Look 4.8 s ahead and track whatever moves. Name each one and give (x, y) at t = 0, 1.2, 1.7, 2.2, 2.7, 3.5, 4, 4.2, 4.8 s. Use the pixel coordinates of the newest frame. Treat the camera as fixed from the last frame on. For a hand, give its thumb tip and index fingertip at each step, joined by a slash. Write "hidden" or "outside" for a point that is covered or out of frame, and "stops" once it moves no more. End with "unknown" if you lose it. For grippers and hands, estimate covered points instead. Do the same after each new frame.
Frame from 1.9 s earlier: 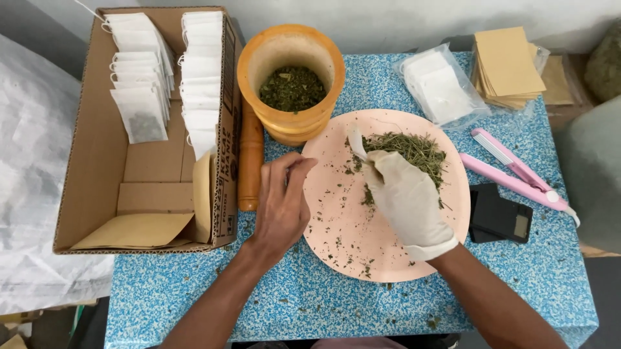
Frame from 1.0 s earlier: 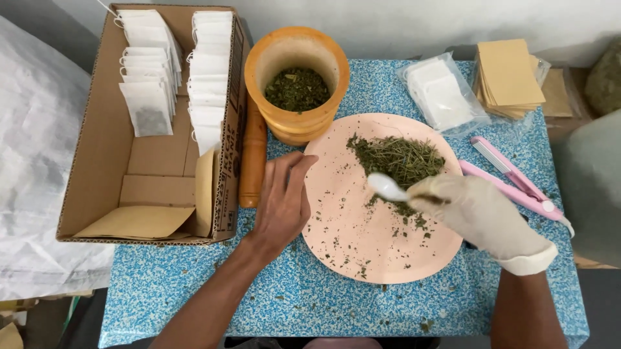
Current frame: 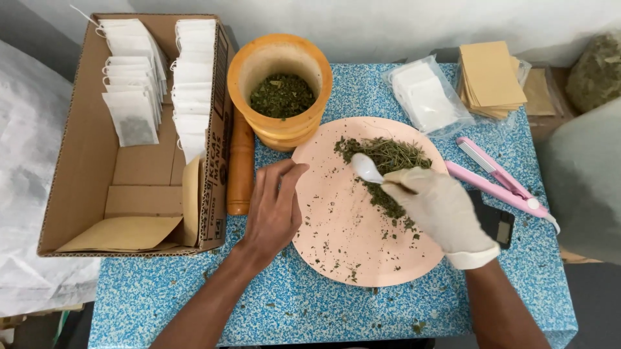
white plastic spoon: (379, 179) (431, 208) (424, 221) (417, 207) (401, 190) (379, 253) (369, 213) (400, 201) (346, 201)
right hand: (388, 190)/(382, 184) (441, 214)/(435, 211) (455, 213)/(434, 196) (430, 209)/(421, 205) (407, 201)/(402, 195) (387, 240)/(388, 247) (382, 218)/(379, 217) (406, 203)/(406, 206) (359, 211)/(357, 208)

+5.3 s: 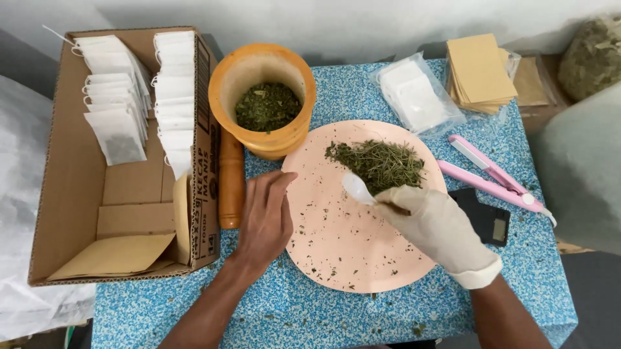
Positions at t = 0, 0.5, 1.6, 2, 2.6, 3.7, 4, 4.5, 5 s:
white plastic spoon: (371, 200) (391, 223) (360, 197) (354, 205) (359, 190) stops
left hand: (278, 192)/(299, 176) (281, 190)/(294, 174) (281, 192)/(301, 177) (287, 191)/(303, 177) (290, 191)/(304, 178) (286, 183)/(289, 170) (286, 154)/(261, 128) (304, 143)/(273, 124) (296, 143)/(275, 131)
right hand: (378, 206)/(376, 198) (400, 223)/(394, 217) (367, 201)/(365, 194) (357, 200)/(357, 183) (364, 200)/(364, 188) (440, 184)/(443, 168) (443, 228)/(461, 217) (428, 253)/(460, 227) (434, 244)/(438, 237)

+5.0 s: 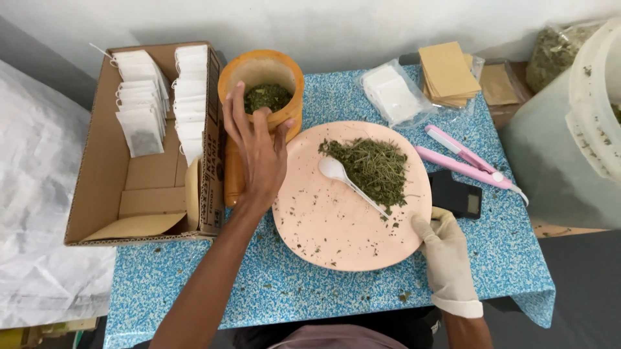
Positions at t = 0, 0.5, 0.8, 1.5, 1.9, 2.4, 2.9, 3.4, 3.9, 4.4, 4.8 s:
white plastic spoon: (349, 183) (403, 168) (418, 119) (341, 88) (324, 102) (322, 101) (316, 104) stops
pink plate: (351, 195) (405, 181) (421, 128) (341, 94) (323, 107) (323, 107) (319, 108) stops
wooden mortar: (261, 97) (263, 99) (275, 127) (326, 190) (327, 191) (321, 190) (321, 190) (321, 190) (321, 190) (333, 185) (333, 187)
wooden pestle: (233, 163) (233, 163) (233, 163) (233, 163) (233, 163) (233, 163) (233, 163) (233, 163) (242, 149) (254, 145) (273, 103)
left hand: (290, 120)/(274, 114) (289, 129)/(272, 118) (291, 164)/(279, 152) (335, 239)/(315, 220) (340, 249)/(315, 219) (263, 165)/(266, 139) (271, 166)/(283, 142) (274, 170)/(278, 152) (258, 163)/(250, 126) (263, 167)/(260, 129) (287, 140)/(255, 64)
right hand: (417, 215)/(421, 211) (480, 216)/(490, 209) (489, 162)/(496, 156) (400, 111)/(406, 109) (379, 124)/(384, 123) (377, 133)/(379, 135) (391, 133)/(391, 102) (400, 129)/(401, 112) (346, 133)/(334, 119) (351, 155)/(350, 139) (356, 121)/(352, 102)

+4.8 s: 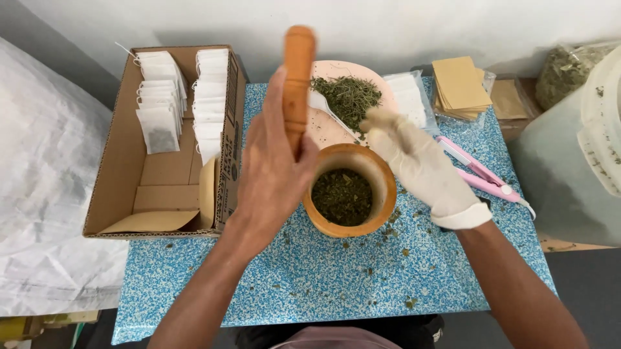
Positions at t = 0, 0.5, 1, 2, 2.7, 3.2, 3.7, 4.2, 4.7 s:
wooden pestle: (295, 109) (389, 110) (385, 119) outside outside (370, 39) (365, 45) hidden (366, 22)
left hand: (305, 144)/(281, 71) (384, 168)/(357, 110) (380, 208)/(371, 137) (328, 138)/(359, 136) (326, 135)/(356, 140) (323, 132)/(357, 138) (325, 136)/(359, 139) (317, 139)/(350, 134) (355, 245)/(344, 143)
right hand: (374, 129)/(367, 111) (392, 59)/(386, 53) (401, 110)/(385, 126) (376, 112)/(361, 141) (382, 120)/(367, 146) (405, 116)/(384, 139) (398, 123)/(379, 147) (362, 116)/(353, 136) (376, 115)/(378, 126)

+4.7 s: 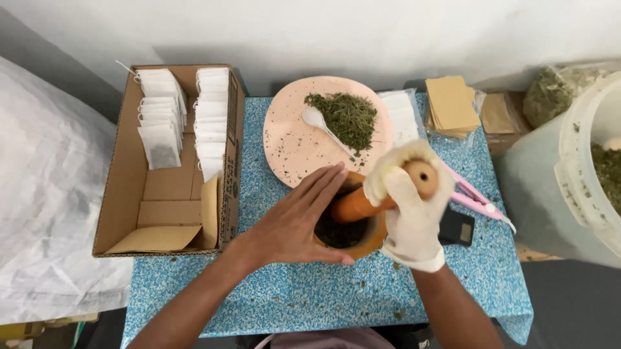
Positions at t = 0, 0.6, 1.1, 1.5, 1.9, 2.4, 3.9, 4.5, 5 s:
wooden pestle: (378, 196) (366, 194) (363, 185) (376, 190) (381, 184) (386, 213) (374, 198) (391, 192) (386, 199)
left hand: (354, 268)/(346, 173) (353, 266)/(351, 172) (352, 267)/(347, 173) (353, 246)/(349, 172) (319, 212)/(348, 169) (318, 196)/(337, 162) (311, 196)/(339, 161) (319, 192)/(340, 163) (314, 196)/(342, 161)
right hand: (376, 161)/(379, 170) (347, 178)/(356, 184) (354, 160)/(361, 167) (362, 165)/(368, 165) (366, 154)/(374, 160) (372, 194)/(372, 201) (354, 179)/(357, 186) (377, 179)/(383, 184) (371, 180)/(373, 193)

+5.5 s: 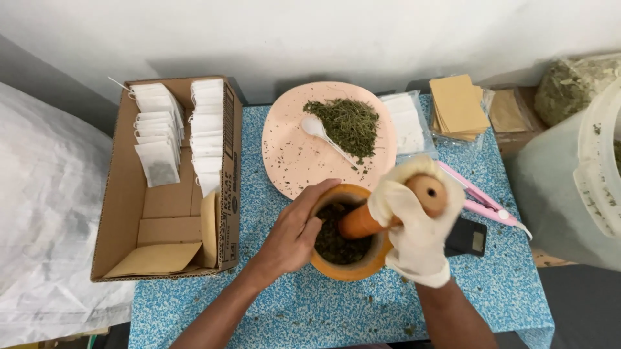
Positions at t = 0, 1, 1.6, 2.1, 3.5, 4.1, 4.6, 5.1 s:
wooden pestle: (388, 210) (365, 206) (378, 210) (370, 227) (362, 231) (373, 232) (377, 237) (379, 220)
left hand: (307, 218)/(337, 176) (307, 216)/(337, 175) (309, 219)/(338, 179) (335, 286)/(333, 204) (338, 278)/(328, 201) (339, 280)/(325, 199) (335, 276)/(332, 196) (335, 276)/(332, 197)
right hand: (381, 181)/(383, 193) (348, 182)/(353, 190) (365, 186)/(373, 199) (350, 206)/(353, 213) (349, 218)/(350, 223) (357, 219)/(358, 221) (355, 231)/(366, 247) (378, 203)/(378, 214)

